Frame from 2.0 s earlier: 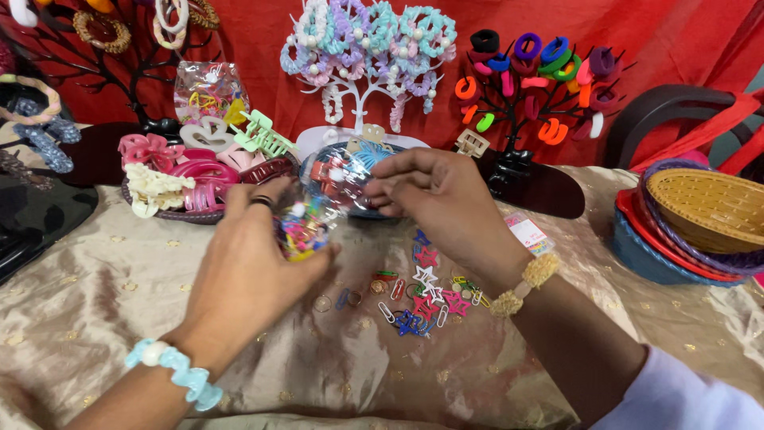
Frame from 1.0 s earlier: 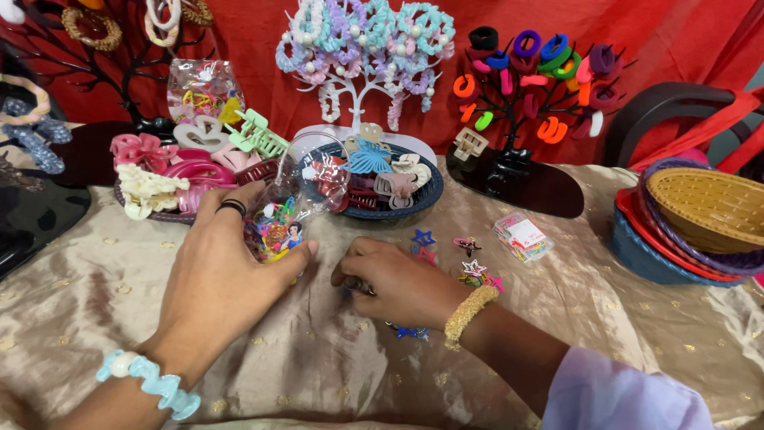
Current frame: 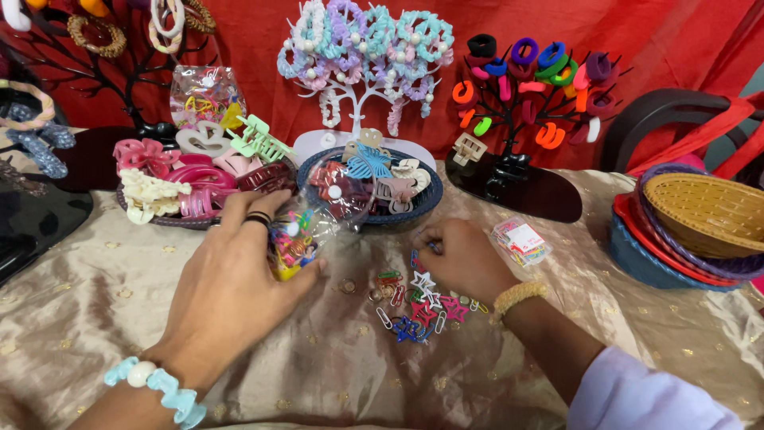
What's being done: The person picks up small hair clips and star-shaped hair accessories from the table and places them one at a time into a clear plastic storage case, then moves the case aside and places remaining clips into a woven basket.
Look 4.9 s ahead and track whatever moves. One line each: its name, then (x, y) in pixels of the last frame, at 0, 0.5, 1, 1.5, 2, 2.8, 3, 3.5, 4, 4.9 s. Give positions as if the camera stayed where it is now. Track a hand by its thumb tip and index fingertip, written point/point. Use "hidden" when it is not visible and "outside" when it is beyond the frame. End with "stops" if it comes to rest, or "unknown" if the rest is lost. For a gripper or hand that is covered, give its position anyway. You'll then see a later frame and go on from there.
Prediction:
clear plastic pouch of colorful clips: (310, 225) (310, 230) (311, 230) (315, 232) (313, 229) (316, 234) (326, 242) (329, 246) (321, 235) (346, 256)
blue paper clip: hidden hidden (418, 245) (407, 264) (395, 284) (386, 234) (373, 206) hidden hidden hidden
left hand: (319, 263)/(283, 190) (316, 272)/(281, 192) (326, 266)/(282, 197) (333, 269)/(291, 198) (327, 270)/(292, 197) (332, 269)/(296, 201) (334, 282)/(308, 203) (355, 282)/(309, 197) (343, 273)/(295, 206) (348, 296)/(313, 224)
right hand: (424, 258)/(423, 245) (414, 262)/(418, 252) (407, 255)/(410, 240) (396, 280)/(383, 272) (395, 309)/(384, 281) (384, 244)/(376, 239) (374, 219)/(362, 211) (364, 221)/(329, 209) (382, 319)/(378, 297) (459, 308)/(442, 302)

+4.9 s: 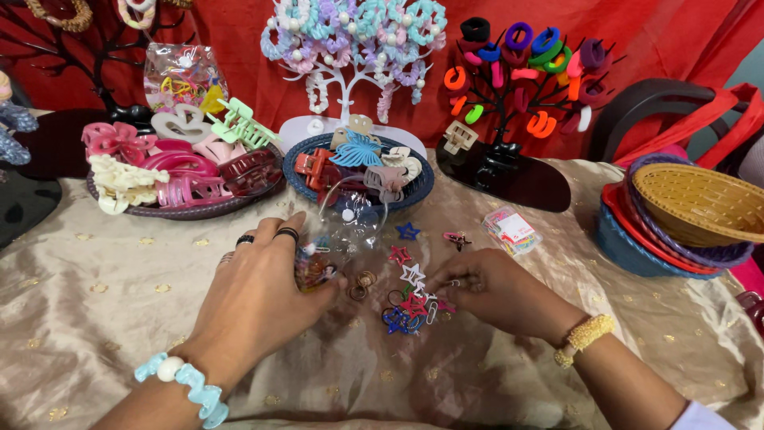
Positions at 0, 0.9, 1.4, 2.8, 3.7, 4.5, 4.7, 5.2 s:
clear plastic pouch of colorful clips: (331, 245) (361, 264) (316, 258) (306, 268) stops
bunch of colored paper clips: hidden hidden (441, 312) (492, 277) (379, 287) (380, 296) (384, 293) (378, 282)
left hand: (333, 286)/(295, 212) (356, 305)/(339, 273) (380, 283)/(368, 269) (402, 313)/(396, 293) (375, 254)/(400, 272) (385, 260)/(400, 277) (380, 252)/(401, 272) (370, 243)/(394, 256)
right hand: (447, 297)/(430, 291) (451, 309)/(432, 302) (425, 330)/(423, 320) (487, 258)/(476, 259) (469, 241)/(468, 228) (453, 224)/(445, 211) (423, 243)/(414, 226) (456, 263)/(444, 247)

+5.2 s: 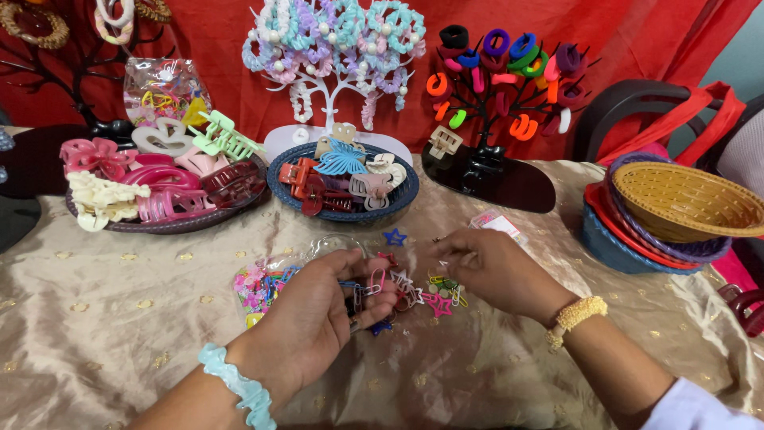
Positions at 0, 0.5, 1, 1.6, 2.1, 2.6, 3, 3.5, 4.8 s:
bunch of colored paper clips: (364, 291) (360, 298) (359, 274) (361, 288) stops
white star hair clip: hidden hidden hidden hidden hidden (458, 275) (449, 248) stops
pink star hair clip: (438, 303) (438, 303) (438, 303) (438, 303) (438, 303) (438, 303) (438, 303) (435, 287) hidden
left hand: (355, 252)/(380, 265) (356, 260)/(382, 276) (330, 226)/(373, 250) (346, 247)/(378, 260) (347, 251)/(365, 260) (346, 252)/(358, 260) (347, 251)/(357, 259) (346, 249)/(365, 259) (347, 249)/(368, 261)
right hand: (442, 269)/(431, 252) (451, 284)/(440, 274) (436, 264)/(435, 257) (404, 251)/(393, 243) (464, 315)/(438, 279) (459, 267)/(448, 259) (474, 245)/(464, 228) (438, 292)/(436, 283) (425, 262)/(417, 252)

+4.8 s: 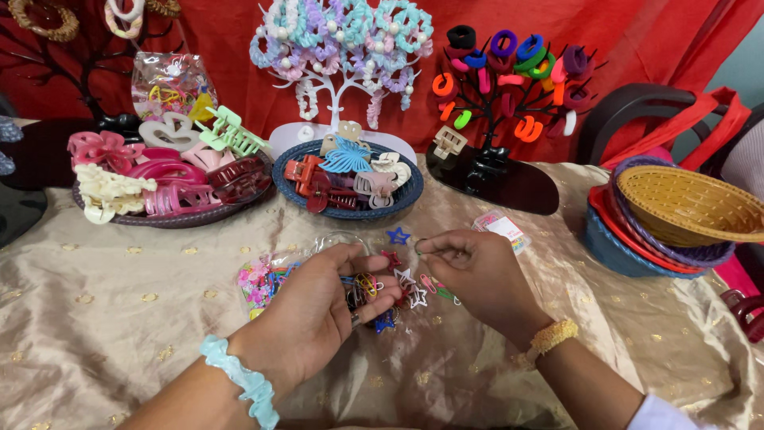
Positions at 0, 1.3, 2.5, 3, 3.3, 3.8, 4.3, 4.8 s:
bunch of colored paper clips: (363, 288) (365, 289) (356, 281) (334, 261) (324, 266) (323, 263) (323, 264) (351, 269)
red star hair clip: hidden hidden hidden (394, 292) (406, 277) (426, 253) stops
left hand: (354, 246)/(375, 258) (359, 242)/(374, 255) (350, 239)/(370, 248) (321, 216)/(349, 226) (311, 217)/(333, 231) (308, 215)/(329, 227) (305, 213)/(327, 231) (336, 223)/(362, 232)
right hand: (431, 261)/(423, 251) (474, 281)/(462, 271) (457, 283)/(457, 281) (405, 308)/(397, 284) (412, 268)/(409, 261) (413, 300)/(402, 286) (406, 287)/(407, 278) (385, 241)/(373, 239)

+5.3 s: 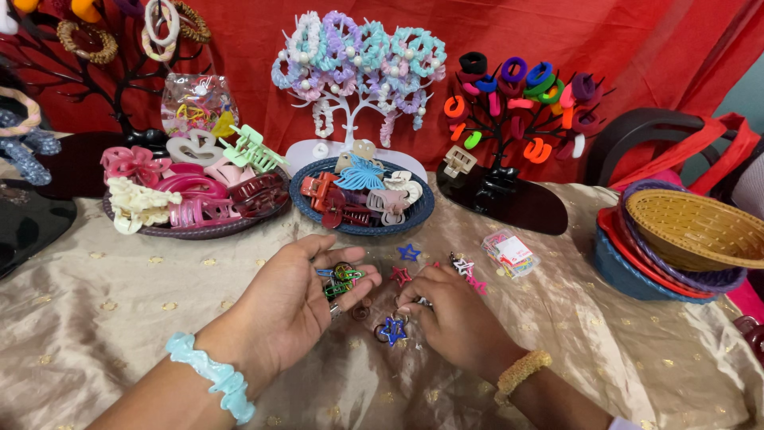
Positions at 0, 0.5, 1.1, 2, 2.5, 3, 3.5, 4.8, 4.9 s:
bunch of colored paper clips: (340, 281) (339, 281) (335, 282) (351, 284) (366, 293) stops
left hand: (326, 236)/(345, 248) (326, 236)/(350, 252) (322, 236)/(343, 247) (338, 236)/(358, 250) (356, 245)/(373, 261) (355, 252)/(373, 264) (349, 253)/(367, 262) (354, 249)/(373, 259) (354, 245)/(371, 258)
right hand: (409, 310)/(405, 304) (407, 300)/(400, 292) (407, 318)/(400, 306) (464, 292)/(462, 288) (461, 285)/(465, 285) (445, 304)/(443, 291) (437, 296)/(437, 279) (481, 315)/(484, 311) (482, 316)/(486, 315)

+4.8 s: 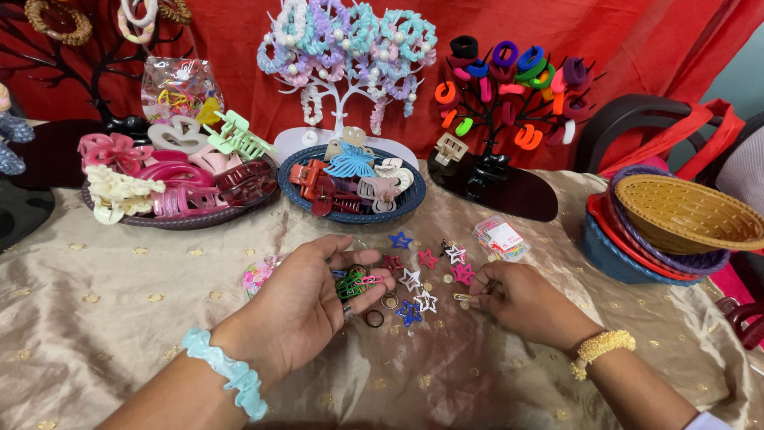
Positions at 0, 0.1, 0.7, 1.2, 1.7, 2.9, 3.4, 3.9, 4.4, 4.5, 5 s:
bunch of colored paper clips: (356, 283) (355, 283) (355, 283) (370, 290) (346, 285) (343, 261) (345, 267) (339, 261) (333, 261) (334, 259) (335, 244)
left hand: (345, 237)/(365, 247) (345, 233)/(363, 245) (343, 233)/(363, 248) (359, 244)/(387, 258) (333, 239)/(352, 247) (329, 206)/(360, 223) (336, 207)/(372, 225) (327, 201)/(364, 222) (324, 202)/(361, 221) (317, 201)/(361, 220) (296, 188)/(357, 200)
right hand: (473, 302)/(476, 298) (475, 303)/(478, 302) (466, 301)/(477, 298) (403, 286)/(398, 273) (428, 287)/(426, 272) (387, 295)/(381, 256) (365, 305)/(364, 264) (378, 300)/(374, 260) (410, 278)/(406, 259) (400, 281)/(397, 261) (398, 219)/(364, 232)

